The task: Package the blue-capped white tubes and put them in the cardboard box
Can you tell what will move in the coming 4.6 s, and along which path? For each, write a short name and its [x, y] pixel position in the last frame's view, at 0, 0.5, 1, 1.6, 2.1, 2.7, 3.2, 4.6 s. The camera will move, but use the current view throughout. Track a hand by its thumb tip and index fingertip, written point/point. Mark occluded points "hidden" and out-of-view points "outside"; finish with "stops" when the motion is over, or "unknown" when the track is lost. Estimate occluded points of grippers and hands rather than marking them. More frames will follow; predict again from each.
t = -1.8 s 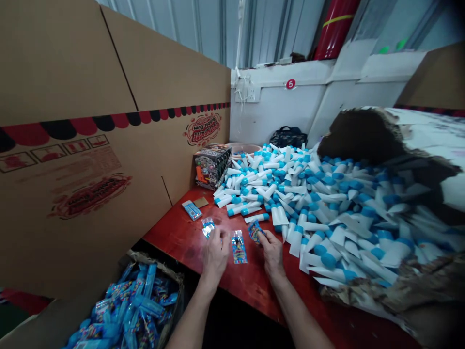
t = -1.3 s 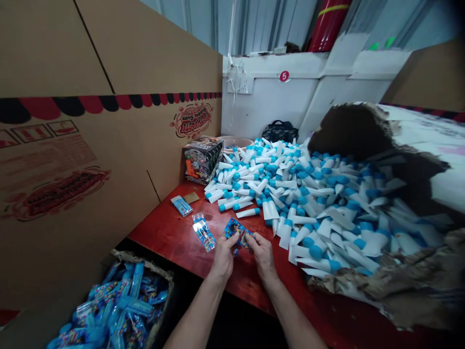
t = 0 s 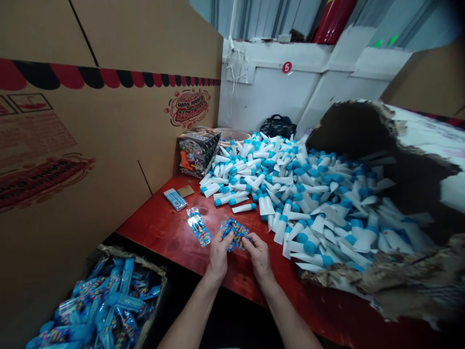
blue printed plastic sleeve: [235, 231] [228, 227] [219, 228] [211, 230] [218, 235] [217, 245] [225, 244] [226, 246]
white tube with blue cap: [244, 207] [244, 207] [244, 207] [237, 215] [236, 238] [249, 240] [256, 244] [246, 265]
blue printed plastic sleeve: [240, 236] [236, 231] [228, 227] [237, 229] stops
left hand: [234, 232]/[235, 227] [228, 227]/[230, 228] [215, 218]/[214, 227] [206, 221]/[207, 225] [215, 227]/[218, 227] [211, 234]/[210, 234] [224, 240]/[224, 241] [222, 241]/[223, 241]
right hand: [242, 238]/[239, 241] [233, 229]/[232, 232] [226, 222]/[228, 231] [236, 213]/[237, 208] [238, 240]/[240, 230] [253, 236]/[255, 229] [227, 252]/[227, 257] [251, 273]/[246, 255]

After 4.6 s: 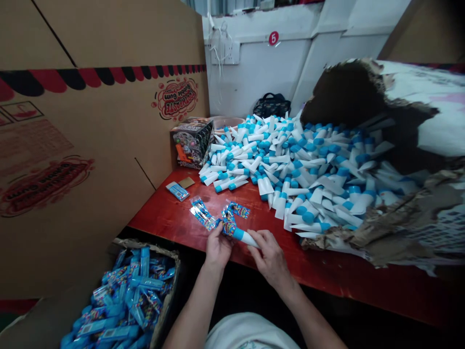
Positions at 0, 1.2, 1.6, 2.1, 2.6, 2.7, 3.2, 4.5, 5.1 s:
blue printed plastic sleeve: [228, 226] [222, 220] [225, 231] [226, 231] [140, 263] [143, 268] hidden hidden hidden
white tube with blue cap: [246, 238] [235, 231] [227, 234] [225, 232] [139, 264] [142, 269] hidden hidden hidden
blue printed plastic sleeve: [227, 213] [227, 213] [227, 213] [227, 213] [227, 213] [227, 213] [221, 226] [211, 200] [201, 202]
left hand: [224, 222]/[224, 222] [221, 218]/[238, 220] [220, 224]/[224, 221] [220, 227]/[224, 226] [149, 261]/[141, 253] [154, 262]/[146, 252] [226, 225]/[227, 223] [213, 198]/[215, 204] [203, 197]/[205, 204]
right hand: [252, 245]/[246, 230] [238, 237]/[237, 235] [232, 242]/[234, 247] [227, 249]/[229, 251] [231, 228]/[233, 228] [228, 226]/[232, 222] [234, 230]/[231, 227] [219, 203]/[220, 209] [217, 197]/[219, 203]

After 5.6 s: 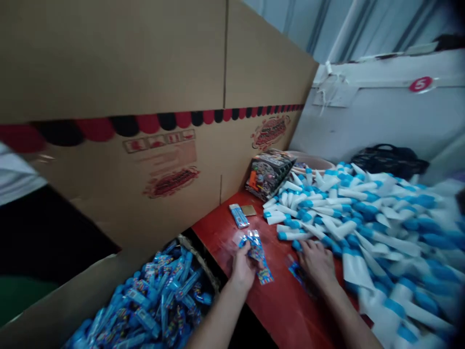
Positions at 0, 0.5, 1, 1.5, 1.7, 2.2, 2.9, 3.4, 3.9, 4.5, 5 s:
blue printed plastic sleeve: [248, 249] [248, 277] [288, 315] [305, 337] [313, 347] outside [316, 340] [315, 337] outside outside outside
white tube with blue cap: [305, 245] [311, 274] [324, 326] [314, 342] [310, 339] [313, 339] outside outside [327, 317] [328, 325] outside
left hand: [249, 241]/[254, 248] [249, 258]/[255, 262] [275, 278]/[276, 283] [285, 287]/[283, 290] [288, 290]/[285, 290] [297, 306]/[302, 307] [293, 298]/[309, 312] [299, 305]/[312, 315] outside [314, 324]/[316, 313] [301, 307]/[294, 306]
right hand: [301, 249]/[299, 243] [312, 277]/[304, 265] [328, 338]/[323, 308] outside/[312, 319] outside/[308, 312] [315, 348]/[307, 311] outside/[314, 332] outside/[324, 322] [323, 333]/[320, 303] [322, 340]/[315, 307] outside/[324, 345]

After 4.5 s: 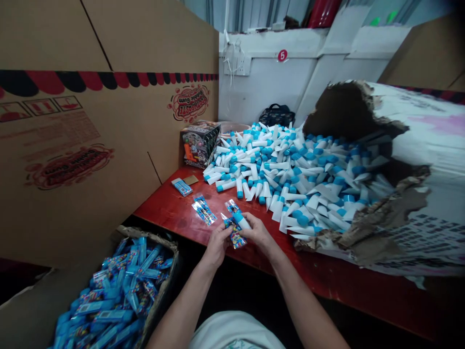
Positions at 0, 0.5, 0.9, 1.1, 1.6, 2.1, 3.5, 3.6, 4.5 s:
blue printed plastic sleeve: [234, 233] [225, 230] [228, 229] [227, 228] [228, 228] [230, 221] [226, 231] [223, 229] hidden
white tube with blue cap: [243, 223] [250, 246] [244, 249] [243, 249] [242, 243] [242, 239] [227, 231] [224, 230] hidden
blue printed plastic sleeve: [232, 207] [232, 207] [232, 207] [232, 207] [232, 207] [232, 207] [232, 207] [232, 207] [222, 217]
left hand: [234, 226]/[237, 221] [226, 221]/[225, 225] [227, 222]/[225, 223] [226, 222]/[224, 222] [226, 222]/[225, 223] [234, 226]/[238, 231] [229, 228]/[231, 229] [228, 228]/[228, 229] [230, 218]/[231, 219]
right hand: [239, 232]/[236, 219] [248, 243]/[242, 235] [244, 253]/[241, 233] [244, 255]/[240, 233] [248, 253]/[242, 229] [246, 247]/[239, 228] [233, 244]/[233, 250] [230, 244]/[229, 249] [236, 221]/[235, 224]

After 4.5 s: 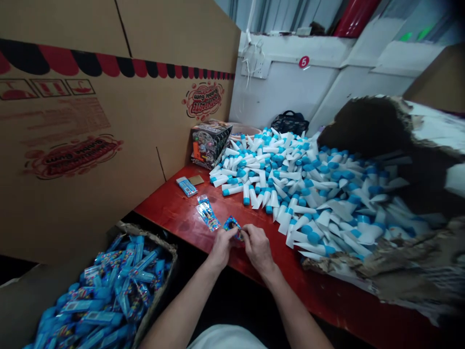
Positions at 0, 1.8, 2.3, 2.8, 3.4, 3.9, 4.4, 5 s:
blue printed plastic sleeve: [233, 228] hidden [228, 234] [223, 230] [218, 236] [223, 238] [218, 228] [229, 237]
white tube with blue cap: [246, 195] hidden hidden [242, 218] [241, 244] [243, 248] [234, 242] [231, 239]

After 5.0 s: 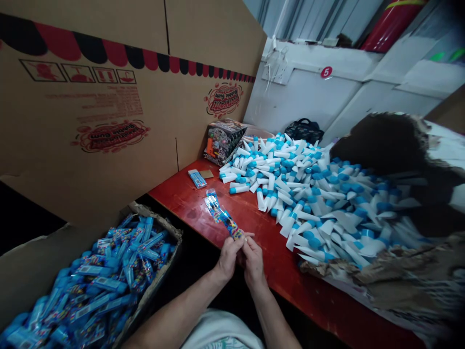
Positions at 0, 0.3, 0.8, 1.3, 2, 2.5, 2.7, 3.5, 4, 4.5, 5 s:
blue printed plastic sleeve: [233, 228] [227, 236] [212, 235] [140, 228] hidden hidden hidden hidden hidden hidden hidden
white tube with blue cap: [235, 231] [228, 238] [212, 235] [140, 228] hidden hidden hidden hidden hidden hidden hidden
blue printed plastic sleeve: hidden hidden [213, 208] [213, 208] [238, 221] [247, 220] [257, 220] [235, 212] [217, 205] [209, 205] [219, 212]
blue printed plastic sleeve: hidden hidden hidden hidden [242, 229] [239, 232] [234, 220] stops
white tube with blue cap: [239, 189] [239, 189] [239, 189] [239, 189] [239, 189] [239, 189] [239, 189] [239, 189] [239, 189] [236, 199] [245, 227]
left hand: [243, 234]/[248, 235] [222, 218]/[225, 218] [212, 224]/[214, 226] [150, 228]/[142, 223] [241, 220]/[241, 222] [242, 217]/[241, 224] [234, 207]/[231, 198] [236, 210]/[237, 212] [214, 198]/[215, 207] [210, 199]/[211, 201] [220, 205]/[218, 213]
right hand: [241, 238]/[237, 240] [235, 250]/[232, 256] [219, 247]/[221, 258] [217, 217]/[218, 216] [249, 228]/[243, 229] [254, 221]/[250, 227] [260, 216]/[256, 220] [239, 212]/[240, 219] [231, 193]/[227, 200] [233, 198]/[233, 196] [243, 223]/[243, 216]

